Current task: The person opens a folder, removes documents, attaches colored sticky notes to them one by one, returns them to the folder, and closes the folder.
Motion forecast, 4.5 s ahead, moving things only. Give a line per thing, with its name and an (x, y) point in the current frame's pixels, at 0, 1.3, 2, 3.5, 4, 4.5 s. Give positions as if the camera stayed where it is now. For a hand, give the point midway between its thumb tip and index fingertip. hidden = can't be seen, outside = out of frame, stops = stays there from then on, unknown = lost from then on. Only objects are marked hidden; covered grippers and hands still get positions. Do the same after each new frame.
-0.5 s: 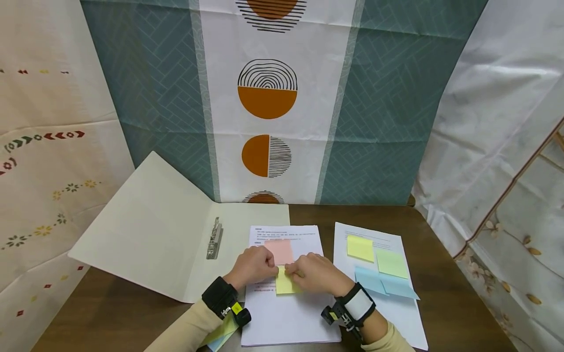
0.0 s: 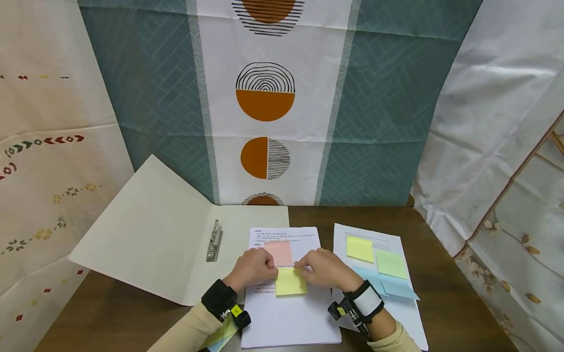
left hand: (269, 274) (286, 272) (272, 279) (266, 273) stops
right hand: (296, 271) (301, 275) (301, 275) (301, 272) (325, 256) (352, 257)

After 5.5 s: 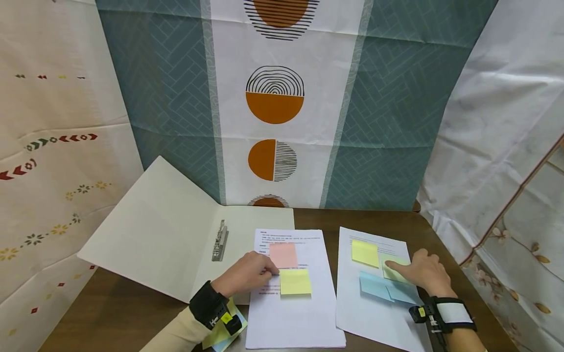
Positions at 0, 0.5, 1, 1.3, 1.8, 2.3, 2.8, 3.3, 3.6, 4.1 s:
white sheet with yellow, green and blue sticky notes: (382, 285) (382, 285) (383, 288) (382, 289) (382, 289) (383, 283) (384, 268) (373, 266) (358, 264) (329, 262)
right hand: (401, 265) (401, 271) (398, 276) (398, 272) (406, 261) (408, 255) (412, 242) (403, 241) (389, 241) (358, 238)

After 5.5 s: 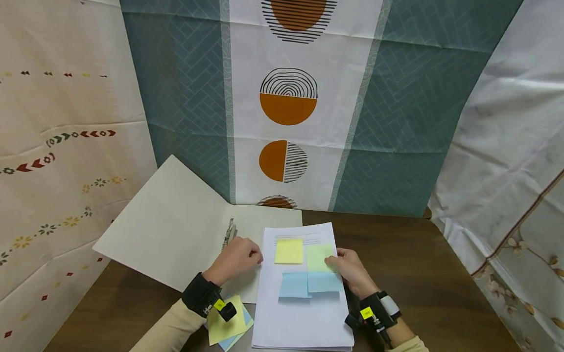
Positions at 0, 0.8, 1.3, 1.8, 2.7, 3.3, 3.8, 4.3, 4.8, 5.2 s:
white sheet with yellow, green and blue sticky notes: (301, 283) (300, 284) (301, 284) (301, 284) (301, 284) (301, 286) (306, 282) (323, 262) (333, 257) (337, 257)
stack of white printed documents: (301, 288) (301, 288) (301, 288) (301, 288) (301, 288) (300, 289) (306, 286) (325, 264) (338, 260) (340, 260)
left hand: (257, 260) (258, 265) (259, 264) (260, 263) (260, 265) (261, 267) (258, 265) (240, 260) (218, 267) (224, 273)
right hand: (325, 255) (328, 256) (348, 255) (349, 255) (338, 254) (321, 264) (324, 263) (347, 247) (358, 246) (361, 246)

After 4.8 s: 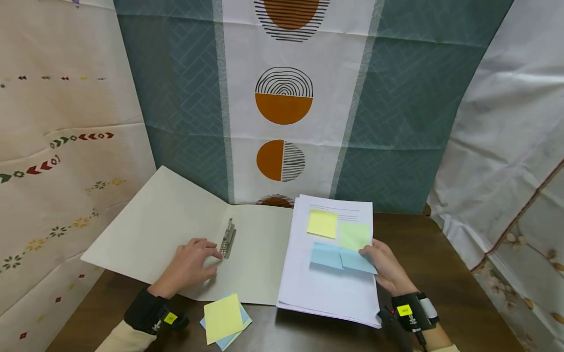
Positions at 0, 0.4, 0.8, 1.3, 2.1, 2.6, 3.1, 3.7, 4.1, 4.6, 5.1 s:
white sheet with yellow, green and blue sticky notes: (331, 255) (335, 255) (340, 258) (343, 259) (335, 254) (329, 255) (321, 260) stops
stack of white printed documents: (331, 258) (335, 258) (340, 261) (343, 262) (335, 256) (329, 257) (321, 262) stops
cream folder with metal clip: (216, 244) (218, 243) (235, 245) (263, 248) (268, 251) stops
left hand: (217, 266) (223, 272) (242, 277) (270, 286) (276, 288) stops
right hand: (356, 244) (359, 243) (365, 245) (368, 246) (357, 239) (348, 240) (341, 245) (354, 237) (351, 223) (350, 224) (348, 227)

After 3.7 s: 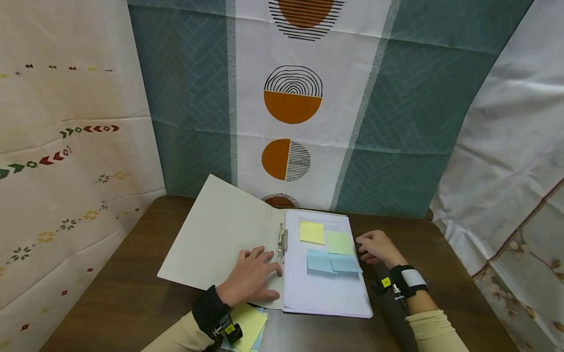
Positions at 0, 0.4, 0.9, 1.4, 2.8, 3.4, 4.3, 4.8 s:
right hand: (357, 238) (354, 225) (353, 225) (351, 228) (332, 280) (315, 311) (310, 314) (311, 311)

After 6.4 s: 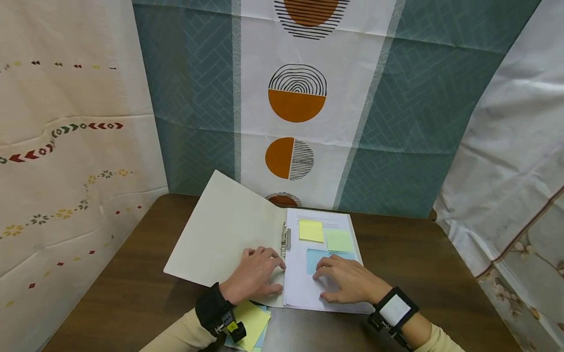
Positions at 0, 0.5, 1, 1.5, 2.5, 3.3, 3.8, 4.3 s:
left hand: (280, 281) (290, 294) (288, 301) stops
right hand: (315, 290) (315, 290) (315, 289) (306, 265) (285, 231) stops

